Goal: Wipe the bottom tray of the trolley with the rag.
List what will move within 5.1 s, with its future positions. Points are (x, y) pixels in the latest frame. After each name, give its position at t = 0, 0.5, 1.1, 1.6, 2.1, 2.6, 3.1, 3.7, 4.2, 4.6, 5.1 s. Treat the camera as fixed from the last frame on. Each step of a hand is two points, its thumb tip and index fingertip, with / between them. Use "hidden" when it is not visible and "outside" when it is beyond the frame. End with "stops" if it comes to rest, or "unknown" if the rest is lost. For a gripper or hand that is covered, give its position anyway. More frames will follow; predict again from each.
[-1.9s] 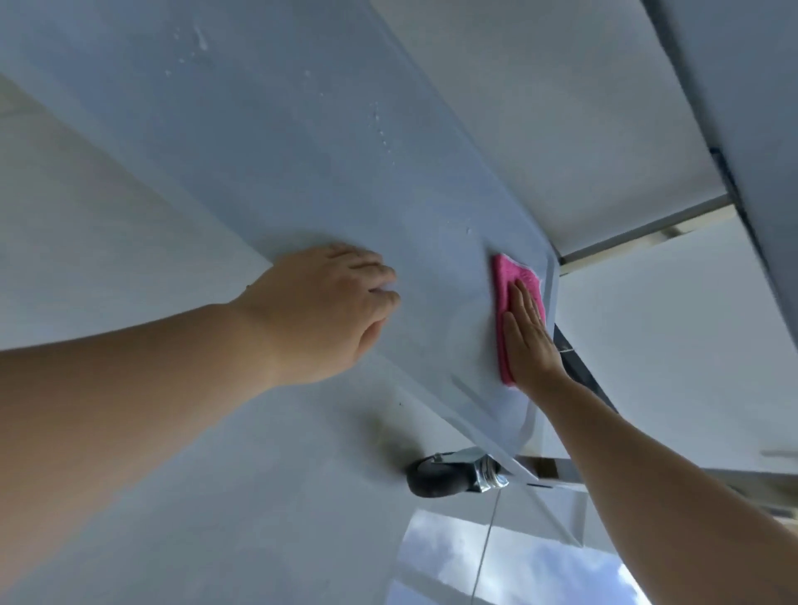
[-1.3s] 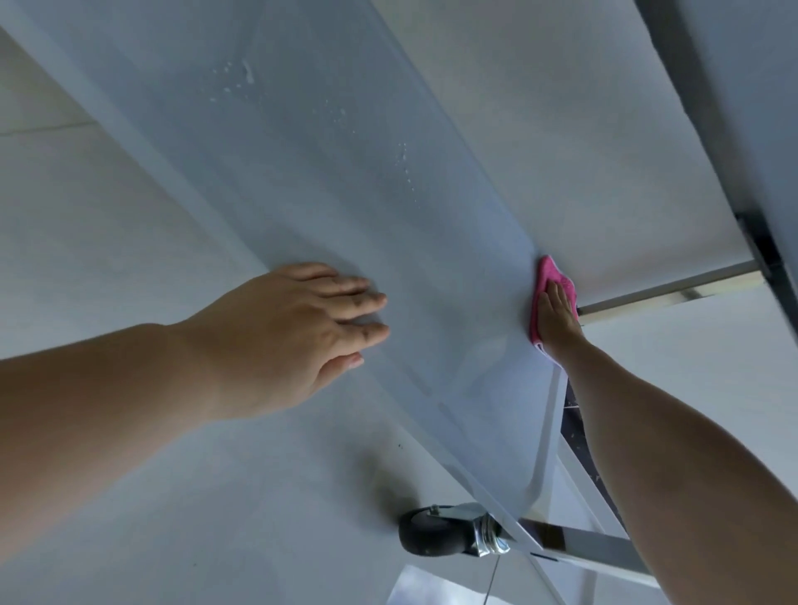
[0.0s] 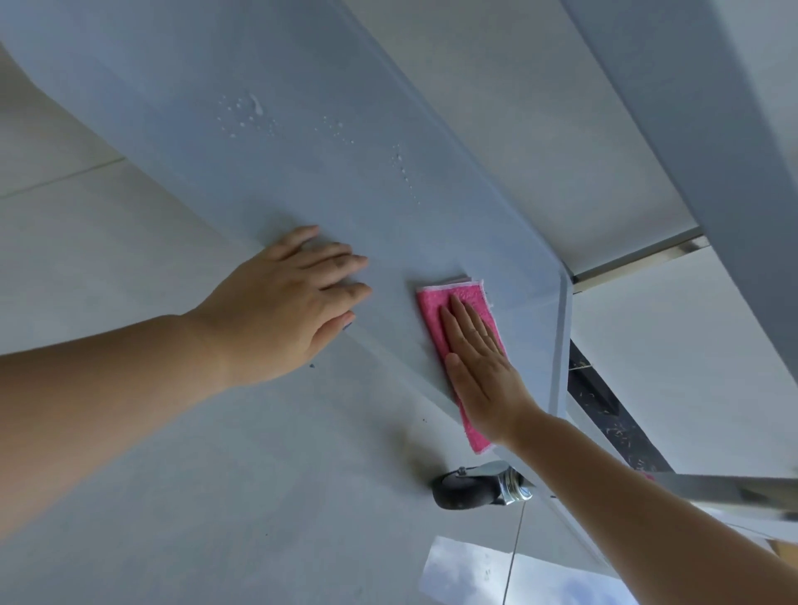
pink rag: (461, 355) (494, 251) (491, 218) (392, 300) (374, 295) (442, 200) (459, 170) (317, 221) (294, 221) (335, 149) (401, 105)
left hand: (349, 307)/(351, 287) (312, 284)/(324, 265) (258, 271)/(297, 244) (238, 292)/(301, 233) (226, 225)/(283, 186) (204, 204)/(256, 197) (158, 205)/(228, 186) (134, 206)/(218, 158) (83, 146)/(159, 86) (27, 92)/(140, 109) (88, 109)/(151, 117)
right hand: (448, 353)/(446, 308) (491, 241)/(486, 218) (479, 226)/(484, 193) (374, 294)/(369, 247) (361, 293)/(341, 245) (434, 186)/(432, 159) (441, 165)/(448, 135) (293, 219)/(291, 166) (276, 222)/(250, 165) (323, 133)/(313, 89) (385, 89)/(389, 67)

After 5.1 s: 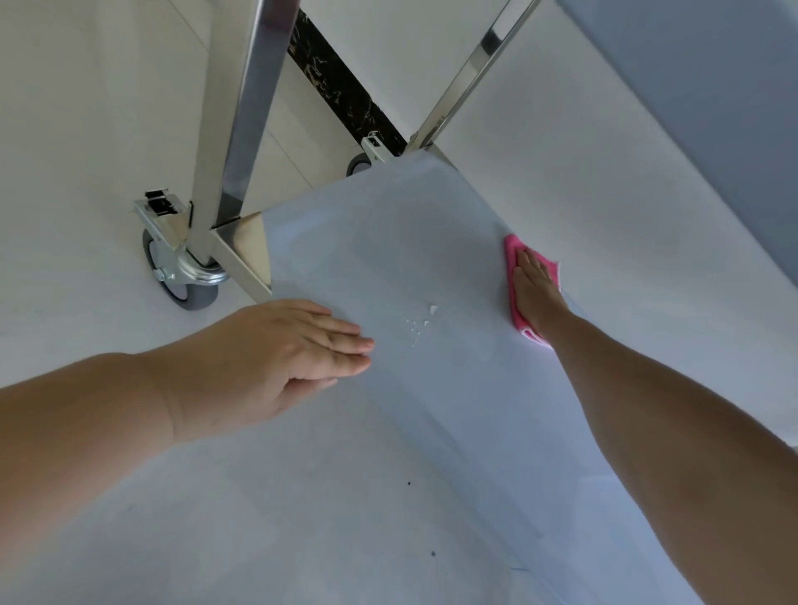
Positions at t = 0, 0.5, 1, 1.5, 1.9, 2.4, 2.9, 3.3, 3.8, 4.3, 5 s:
pink rag: (531, 284) (497, 291) (414, 361) (422, 330) (459, 237) (450, 189) (407, 196) (353, 235) (294, 284) (279, 274) (276, 277)
left hand: (339, 375)/(372, 363) (338, 372)/(374, 354) (319, 397)/(370, 331) (264, 360)/(330, 313) (247, 341)/(324, 324) (247, 341)/(330, 318) (245, 335)/(334, 305) (179, 366)/(278, 331) outside/(117, 379) (29, 446)/(153, 423) (186, 485)/(241, 476)
right hand: (518, 273)/(519, 250) (481, 276)/(478, 247) (389, 342)/(384, 290) (403, 314)/(398, 265) (438, 219)/(438, 192) (427, 185)/(438, 149) (383, 183)/(383, 148) (316, 222)/(318, 175) (233, 266)/(249, 202) (243, 318)/(189, 247) (246, 322)/(205, 260)

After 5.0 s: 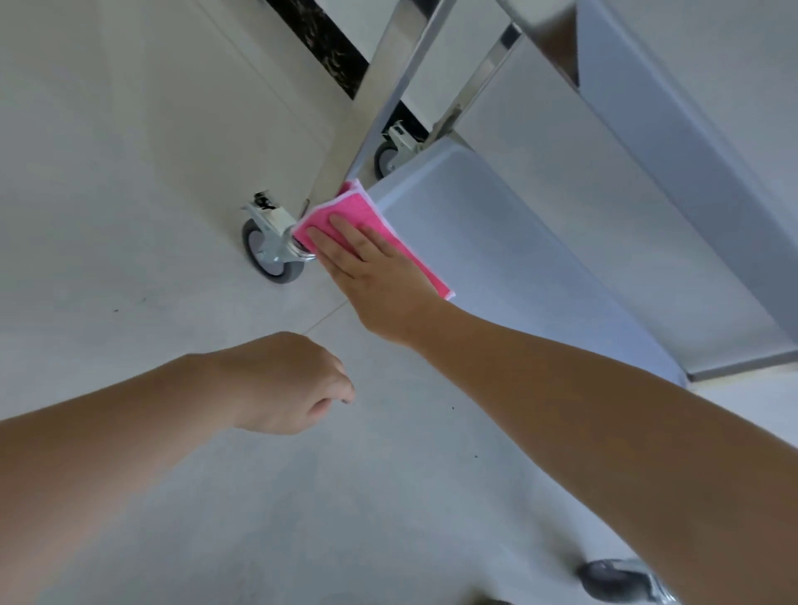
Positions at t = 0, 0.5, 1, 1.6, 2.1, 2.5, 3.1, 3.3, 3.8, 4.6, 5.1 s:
pink rag: (369, 250) (400, 272) (496, 365) (593, 458) (663, 531) (679, 544) outside outside outside outside (738, 603)
left hand: (336, 389)/(362, 387) (364, 403)/(379, 404) (433, 428)/(441, 428) (549, 459)/(553, 465) (623, 500)/(625, 506) (630, 508)/(628, 515) outside outside outside outside outside/(731, 572)
right hand: (352, 283)/(317, 240) (384, 310)/(353, 269) (478, 402)/(452, 362) (584, 497)/(551, 456) (662, 587)/(631, 530) (679, 593)/(644, 545) outside outside outside outside outside

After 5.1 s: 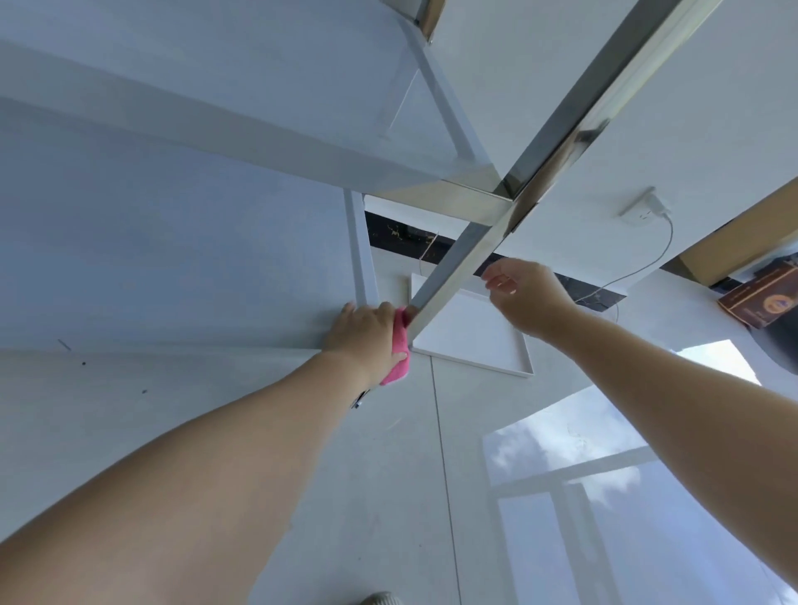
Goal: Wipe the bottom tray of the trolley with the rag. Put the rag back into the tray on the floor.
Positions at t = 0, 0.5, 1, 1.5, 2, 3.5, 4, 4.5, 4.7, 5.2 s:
pink rag: (397, 347) (343, 320) outside outside hidden hidden hidden hidden hidden outside
left hand: (404, 345)/(386, 326) (356, 325)/(331, 305) outside unknown
right hand: (500, 291)/(479, 284) (405, 354)/(389, 350) outside outside unknown

